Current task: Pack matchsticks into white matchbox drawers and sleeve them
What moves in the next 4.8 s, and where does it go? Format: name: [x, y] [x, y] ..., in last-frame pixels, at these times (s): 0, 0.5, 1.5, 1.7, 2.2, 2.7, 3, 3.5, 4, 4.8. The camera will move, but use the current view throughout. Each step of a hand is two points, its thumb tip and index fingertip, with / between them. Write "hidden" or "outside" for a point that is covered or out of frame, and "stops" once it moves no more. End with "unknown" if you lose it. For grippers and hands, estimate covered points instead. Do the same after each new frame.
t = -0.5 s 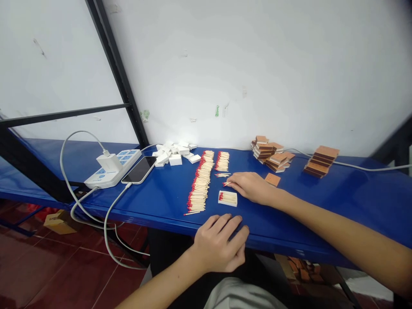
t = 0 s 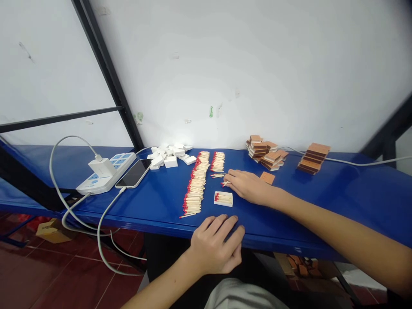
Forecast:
small bunch of red-tipped matches: [226, 184] [227, 183] [223, 194] [223, 194] [224, 196] hidden hidden hidden hidden hidden
single red-tipped matchstick: hidden hidden [215, 198] [213, 204] [213, 204] [213, 204] [213, 204] [213, 204] [220, 201] [223, 196]
right hand: [227, 183]/[228, 185] [229, 184]/[230, 185] [224, 196]/[224, 199] [226, 193]/[223, 193] [216, 203]/[215, 195] [223, 196]/[218, 200] [224, 196]/[216, 197] [214, 210]/[208, 202] [217, 206]/[221, 205] [227, 199]/[226, 194]

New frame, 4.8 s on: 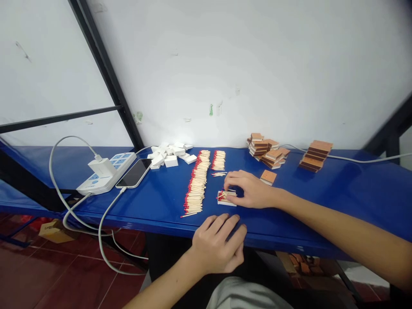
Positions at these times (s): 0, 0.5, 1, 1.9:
left hand: [239, 241]/[245, 228] [241, 240]/[243, 218] stops
right hand: [228, 198]/[227, 193] [227, 199]/[227, 199] [229, 198]/[233, 201] [231, 199]/[235, 202]

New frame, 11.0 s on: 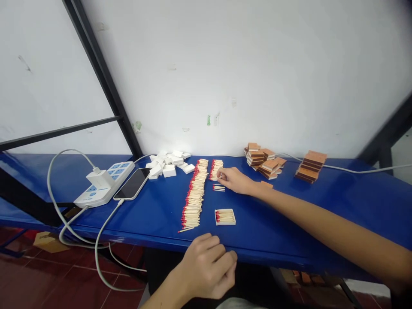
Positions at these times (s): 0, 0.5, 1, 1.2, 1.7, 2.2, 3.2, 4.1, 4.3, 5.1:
right hand: [220, 181]/[219, 181] [220, 180]/[220, 183] [222, 180]/[221, 182] [221, 179]/[221, 182] [226, 183]/[225, 185] [224, 179]/[222, 180] [224, 188]/[222, 190] [221, 192]/[222, 195] stops

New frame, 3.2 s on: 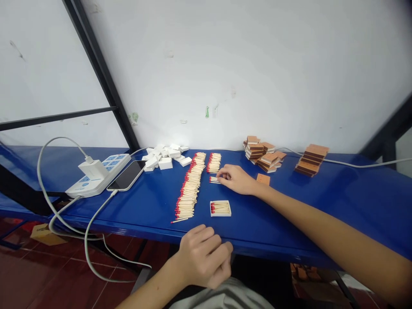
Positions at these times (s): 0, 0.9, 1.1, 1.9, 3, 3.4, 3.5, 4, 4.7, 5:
small bunch of red-tipped matches: [215, 179] [216, 183] [215, 182] [215, 183] [216, 185] [216, 185] [216, 186] [217, 186] [219, 186] [221, 189]
right hand: [220, 179]/[219, 181] [217, 183]/[218, 186] [218, 183]/[218, 186] [219, 183]/[217, 185] [215, 186]/[215, 187] [217, 186]/[216, 187] [217, 185]/[216, 186] [219, 186]/[217, 187] [228, 186]/[223, 186] [225, 189]/[226, 190]

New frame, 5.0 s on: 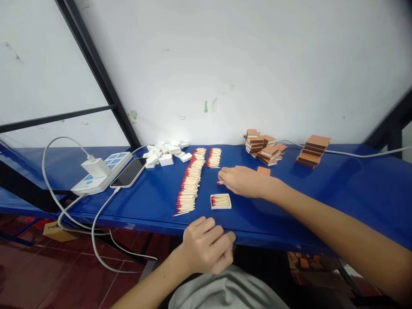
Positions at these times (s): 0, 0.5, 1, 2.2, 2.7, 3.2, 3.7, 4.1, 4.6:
small bunch of red-tipped matches: [221, 183] [226, 180] [221, 198] [222, 198] [222, 197] hidden hidden hidden hidden
brown matchbox sleeve: [264, 172] [264, 172] [264, 172] [264, 172] [264, 172] [264, 172] [264, 172] [264, 172] [244, 206]
left hand: [226, 239]/[232, 238] [226, 240]/[232, 239] [227, 240]/[232, 239] [226, 240]/[232, 239] [227, 239]/[233, 239] [227, 239]/[233, 239] [228, 240]/[235, 235] [238, 239]/[238, 207] [240, 241]/[234, 203]
right hand: [225, 182]/[226, 184] [230, 183]/[231, 184] [225, 202]/[228, 201] [226, 200]/[223, 203] [218, 206]/[218, 195] [217, 200]/[215, 198] [216, 191]/[215, 194] [256, 175]/[245, 173] [248, 215]/[238, 199]

